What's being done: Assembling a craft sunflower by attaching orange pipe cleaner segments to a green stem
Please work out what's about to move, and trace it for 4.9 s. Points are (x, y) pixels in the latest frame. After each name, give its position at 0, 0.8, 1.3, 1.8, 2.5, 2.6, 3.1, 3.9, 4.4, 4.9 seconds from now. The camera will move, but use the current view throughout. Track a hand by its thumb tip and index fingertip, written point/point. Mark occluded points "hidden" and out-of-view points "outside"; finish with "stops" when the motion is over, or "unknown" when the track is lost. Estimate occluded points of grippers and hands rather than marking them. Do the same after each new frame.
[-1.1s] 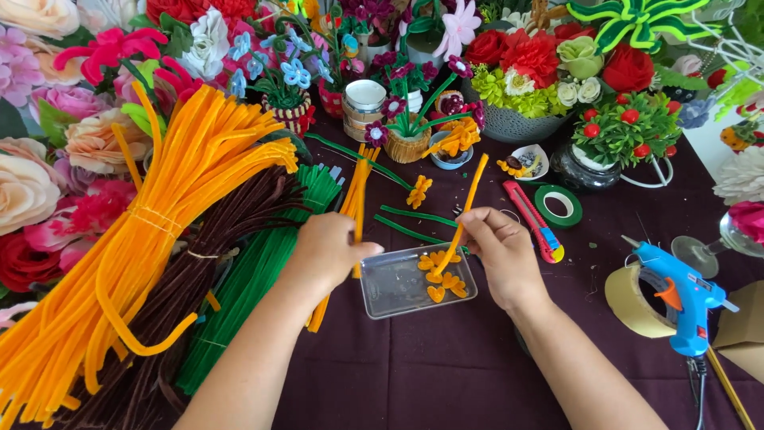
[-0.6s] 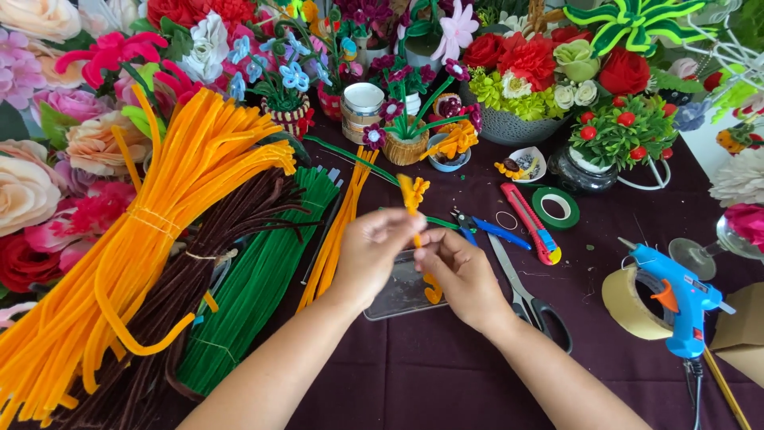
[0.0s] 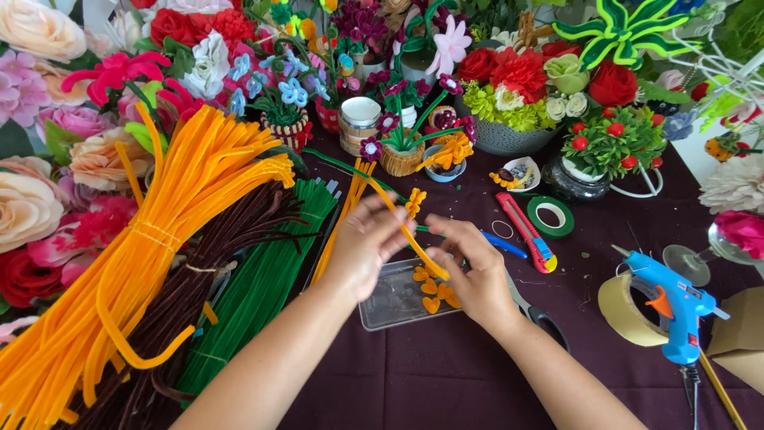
orange pipe cleaner: (406, 232) (412, 240) (414, 242) (415, 246) (413, 244) (413, 244) (412, 234) (394, 221) (383, 214) (391, 218)
blue-handled wire cutters: (494, 241) (494, 241) (494, 241) (494, 241) (494, 241) (494, 241) (494, 241) (469, 242) (464, 238) (435, 259)
left hand: (402, 214)/(395, 198) (412, 230)/(416, 216) (419, 233)/(421, 217) (416, 231)/(417, 218) (407, 230)/(410, 216) (407, 228)/(410, 215) (427, 242)/(426, 232) (403, 224)/(403, 215) (389, 214)/(390, 203) (393, 220)/(396, 209)
right hand: (425, 250)/(425, 222) (413, 258)/(414, 259) (417, 256)/(415, 260) (420, 255)/(424, 265) (421, 259)/(425, 260) (421, 257)/(424, 257) (429, 251)/(426, 248) (467, 272)/(489, 230) (460, 258)/(459, 217) (432, 273)/(427, 237)

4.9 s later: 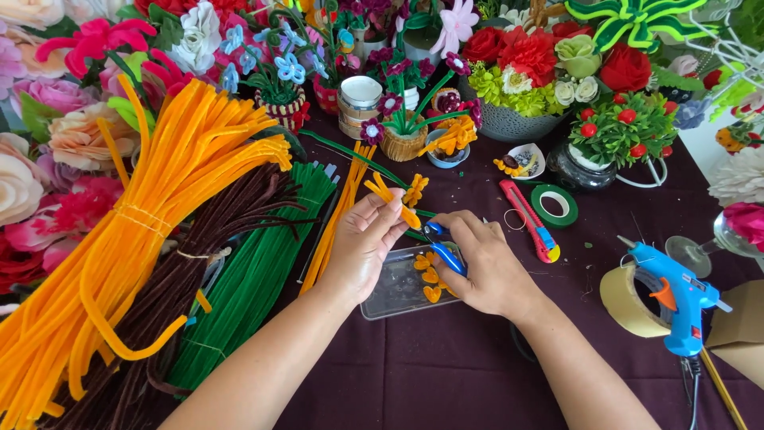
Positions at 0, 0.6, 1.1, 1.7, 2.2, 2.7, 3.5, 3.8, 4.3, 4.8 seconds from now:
orange pipe cleaner: (395, 203) (402, 211) (388, 200) (419, 221) (434, 207) (411, 226) (422, 237) (427, 237) stops
blue-handled wire cutters: (443, 247) (446, 250) (474, 214) (488, 225) stops
left hand: (397, 206)/(400, 194) (406, 210)/(411, 202) (396, 200)/(398, 188) (430, 231)/(432, 219) (421, 257)/(412, 241) (417, 216)/(416, 200) (431, 229)/(430, 219) (433, 234)/(434, 227) (424, 227)/(430, 218) (435, 239)/(440, 233)
right hand: (437, 262)/(432, 224) (440, 262)/(438, 227) (462, 228)/(486, 204) (427, 241)/(423, 232) (443, 229)/(444, 217) (416, 247)/(414, 252) (420, 254)/(414, 246) (413, 251)/(412, 243) (421, 243)/(422, 247) (427, 245)/(424, 252)

